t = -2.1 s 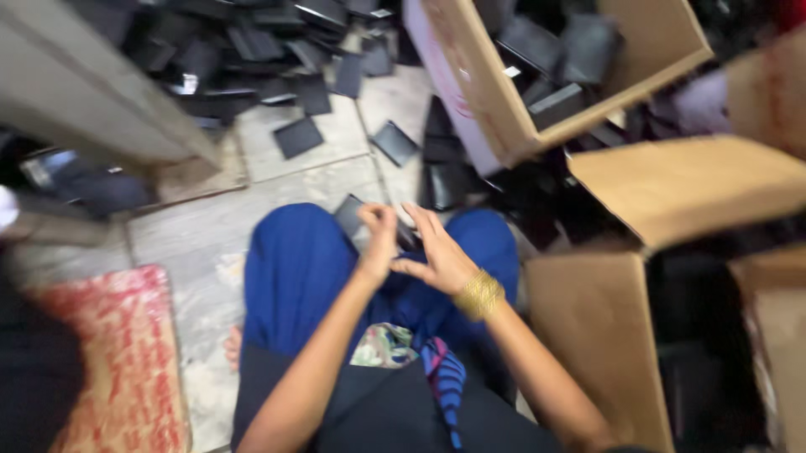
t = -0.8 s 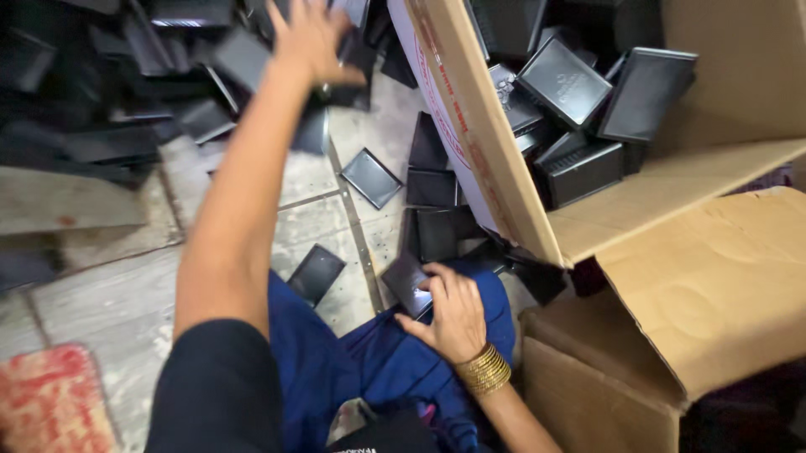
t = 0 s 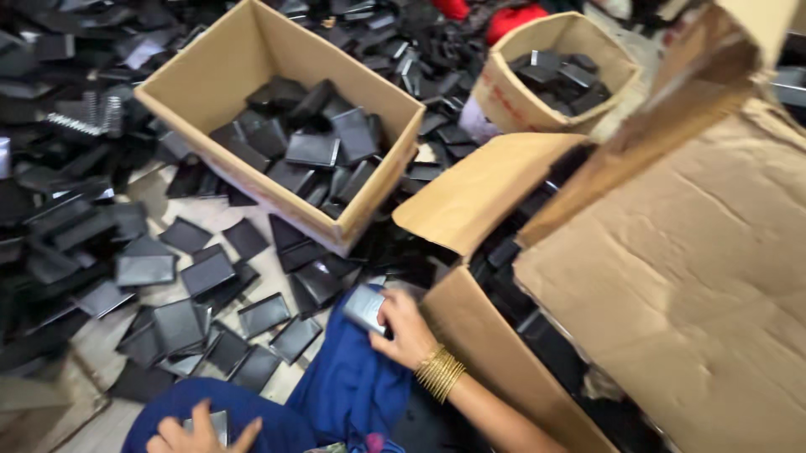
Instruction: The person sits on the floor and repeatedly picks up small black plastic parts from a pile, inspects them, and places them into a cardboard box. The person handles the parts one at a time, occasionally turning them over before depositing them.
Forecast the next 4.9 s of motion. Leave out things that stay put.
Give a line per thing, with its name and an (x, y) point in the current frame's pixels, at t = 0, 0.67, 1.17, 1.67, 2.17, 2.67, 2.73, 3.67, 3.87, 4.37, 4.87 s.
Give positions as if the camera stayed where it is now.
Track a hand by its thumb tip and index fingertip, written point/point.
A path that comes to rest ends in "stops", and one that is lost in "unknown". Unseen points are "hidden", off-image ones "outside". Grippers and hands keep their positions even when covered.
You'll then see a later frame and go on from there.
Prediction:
black plastic case half: (368, 308) (295, 367) (286, 386) (297, 388) (316, 379) (318, 116) (315, 118) hidden hidden hidden hidden
black plastic case half: (208, 429) (280, 374) (275, 391) (292, 403) (314, 392) (319, 118) (316, 119) hidden hidden hidden hidden
black plastic case half: hidden hidden hidden hidden hidden (184, 324) (183, 320) (173, 324) (212, 341) (287, 362) (291, 367)
black plastic case half: hidden hidden hidden hidden hidden hidden hidden (367, 320) (383, 330) (298, 347) (298, 358)
left hand: (247, 417)/(200, 394) (267, 372)/(271, 338) (255, 383)/(258, 343) (275, 365)/(266, 375) (296, 362)/(284, 377) (222, 339)/(188, 332) (212, 326)/(168, 317) (181, 321)/(143, 309) (183, 347)/(184, 312) (258, 357)/(272, 323) (248, 367)/(257, 329)
right hand: (373, 336)/(385, 320) (298, 412)/(293, 334) (296, 435)/(286, 357) (311, 413)/(296, 373) (330, 399)/(329, 380) (319, 287)/(306, 259) (317, 319)/(304, 304) (375, 306)/(367, 291) (388, 346)/(388, 307) (301, 376)/(302, 315) (306, 384)/(302, 327)

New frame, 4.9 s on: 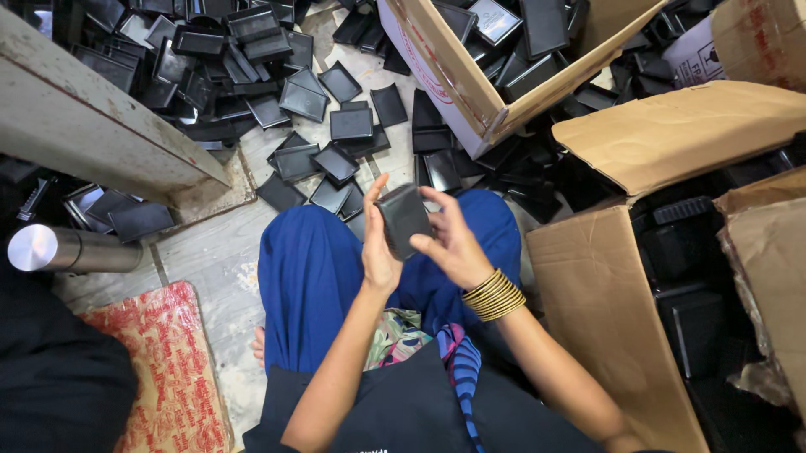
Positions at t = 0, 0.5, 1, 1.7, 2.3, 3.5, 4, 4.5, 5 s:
black plastic case half: (402, 223) (392, 249) outside hidden hidden hidden hidden hidden hidden
black plastic case half: (408, 219) (398, 244) outside hidden hidden hidden hidden hidden hidden
black plastic case half: hidden hidden hidden (291, 195) (329, 189) (389, 211) (385, 235) (523, 15) hidden
black plastic case half: (335, 162) (335, 162) (335, 162) (334, 158) (464, 232) (396, 207) (389, 231) (524, 15) hidden
left hand: (367, 207)/(381, 180) (355, 202)/(374, 223) (290, 201)/(302, 191) (280, 190)/(291, 170) (293, 184)/(309, 159) (365, 199)/(378, 176) (348, 196)/(364, 211) (303, 194)/(315, 189) (352, 114)/(347, 92)
right hand: (409, 243)/(420, 194) (402, 263)/(405, 239) (386, 146)/(377, 121) (332, 164)/(339, 157) (469, 222)/(478, 207) (397, 232)/(409, 192) (391, 256)/(397, 236) (424, 196)/(419, 185) (408, 229)/(405, 219)

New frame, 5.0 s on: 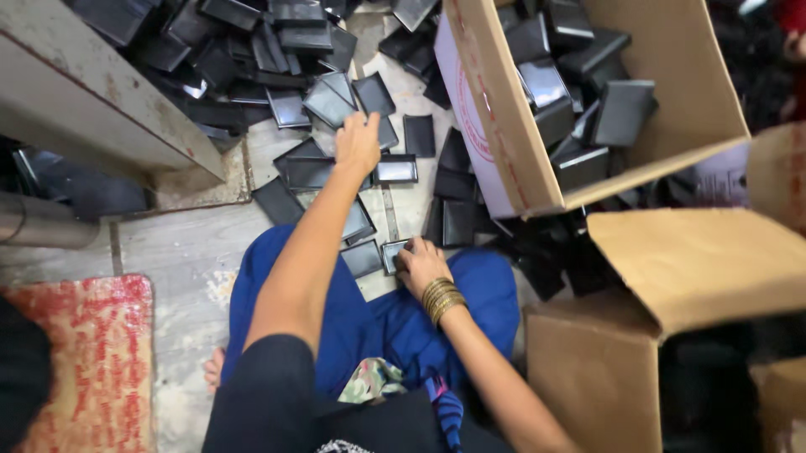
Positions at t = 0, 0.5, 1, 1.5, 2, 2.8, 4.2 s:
black plastic case half: (398, 257) (454, 280) (467, 299) (471, 304) (468, 298) (424, 278) (544, 142)
black plastic case half: hidden (394, 158) (407, 202) (410, 204) (400, 206) (411, 281) (541, 142)
left hand: (376, 136)/(377, 111) (398, 165)/(381, 127) (415, 216)/(407, 174) (405, 228)/(429, 190) (423, 218)/(420, 195) (407, 274)/(416, 243) (304, 242)/(338, 223)
right hand: (402, 271)/(402, 260) (470, 265)/(466, 251) (464, 326)/(486, 290) (469, 333)/(482, 302) (463, 331)/(484, 298) (422, 312)/(446, 260) (504, 223)/(492, 203)

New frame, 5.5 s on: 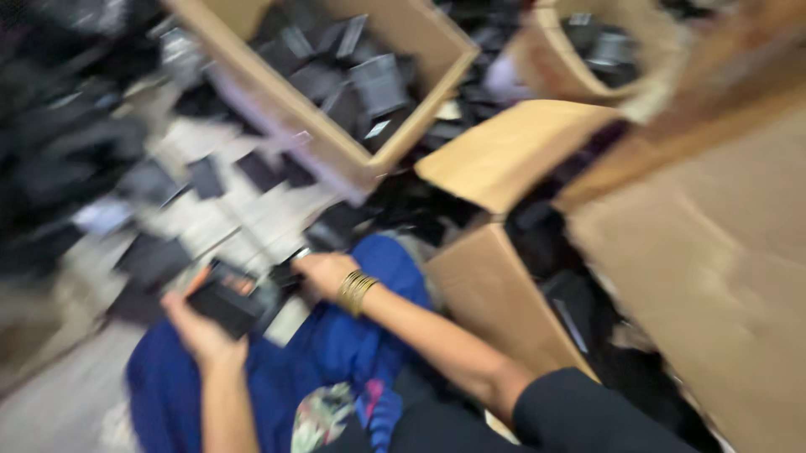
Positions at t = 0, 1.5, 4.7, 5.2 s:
black plastic case half: (224, 306) (311, 289) hidden hidden
black plastic case half: (290, 272) (318, 281) hidden hidden
left hand: (161, 299)/(204, 273) (273, 282)/(287, 253) (157, 149)/(106, 120) (129, 186)/(110, 177)
right hand: (309, 281)/(304, 271) (327, 307)/(323, 260) (329, 247)/(331, 245) (335, 249)/(336, 247)

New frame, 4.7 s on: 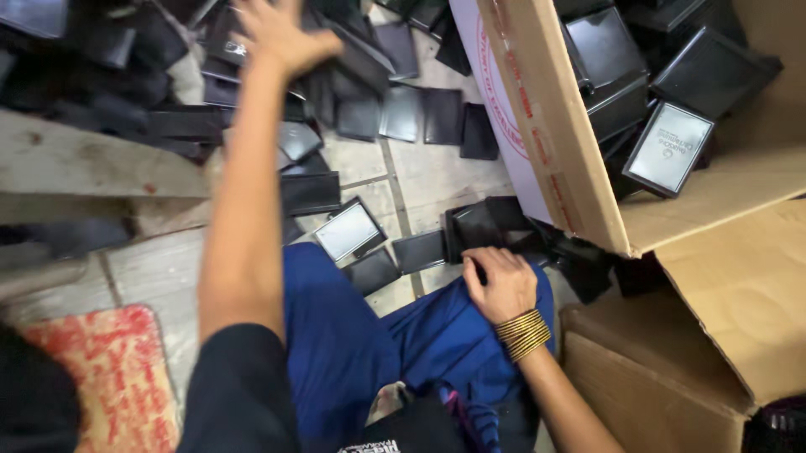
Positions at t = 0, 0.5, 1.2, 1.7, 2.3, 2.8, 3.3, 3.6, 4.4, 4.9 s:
black plastic case half: hidden hidden (398, 205) (400, 218) (383, 272) (393, 331) (400, 331) (401, 331) (431, 298) (500, 246)
black plastic case half: hidden (429, 213) (429, 213) (431, 221) (405, 281) (408, 316) (413, 318) (416, 316) (437, 286) (503, 237)
left hand: (336, 45)/outside (294, 83)/(280, 62) (391, 168)/(371, 134) (387, 227)/(384, 177) (387, 269)/(379, 259) (368, 319)/(402, 287) (372, 317)/(407, 289) (369, 320)/(400, 287) (424, 303)/(401, 294) (297, 303)/(323, 272)
right hand: (466, 262)/(468, 258) (471, 266)/(472, 262) (468, 261)/(472, 259) (427, 228)/(440, 217) (403, 317)/(418, 276) (399, 375)/(419, 301) (404, 371)/(429, 301) (403, 372)/(431, 298) (438, 316)/(441, 269) (511, 294)/(520, 268)

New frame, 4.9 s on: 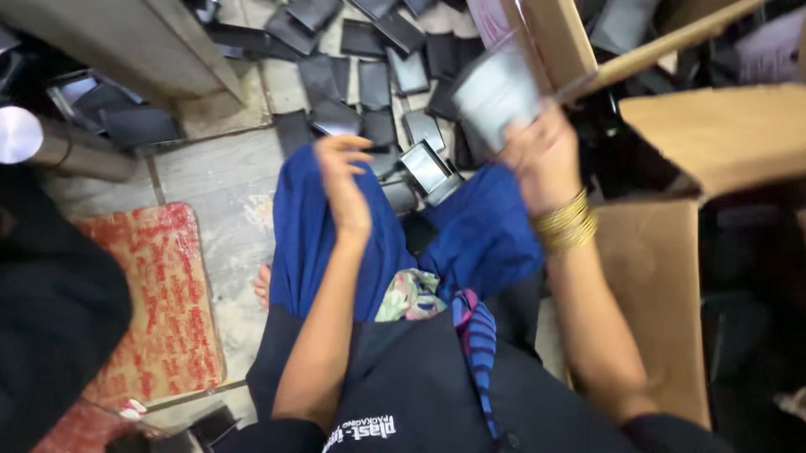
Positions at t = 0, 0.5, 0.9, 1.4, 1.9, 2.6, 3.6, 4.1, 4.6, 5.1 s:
black plastic case half: (336, 118) (336, 118) (325, 156) (323, 161) (400, 180) (429, 189) (428, 189) (417, 207) (604, 5) hidden
black plastic case half: (424, 166) (422, 158) (374, 139) (467, 189) (504, 209) (452, 190) (446, 189) (428, 204) outside hidden
left hand: (331, 155)/(350, 142) (336, 154)/(338, 143) (320, 139)/(318, 123) (290, 145)/(320, 131) (386, 159)/(401, 140) (418, 169)/(437, 151) (415, 175)/(435, 151) (389, 161)/(395, 183) (312, 161)/(329, 135) (357, 137)/(346, 125)
right hand: (507, 123)/(513, 105) (415, 190)/(421, 182) (386, 147)/(369, 115) (466, 162)/(451, 150) (476, 231)/(510, 187) (441, 220)/(461, 163) (434, 229)/(449, 169) (427, 231)/(434, 199) (534, 98)/(532, 90) (414, 143)/(431, 120)

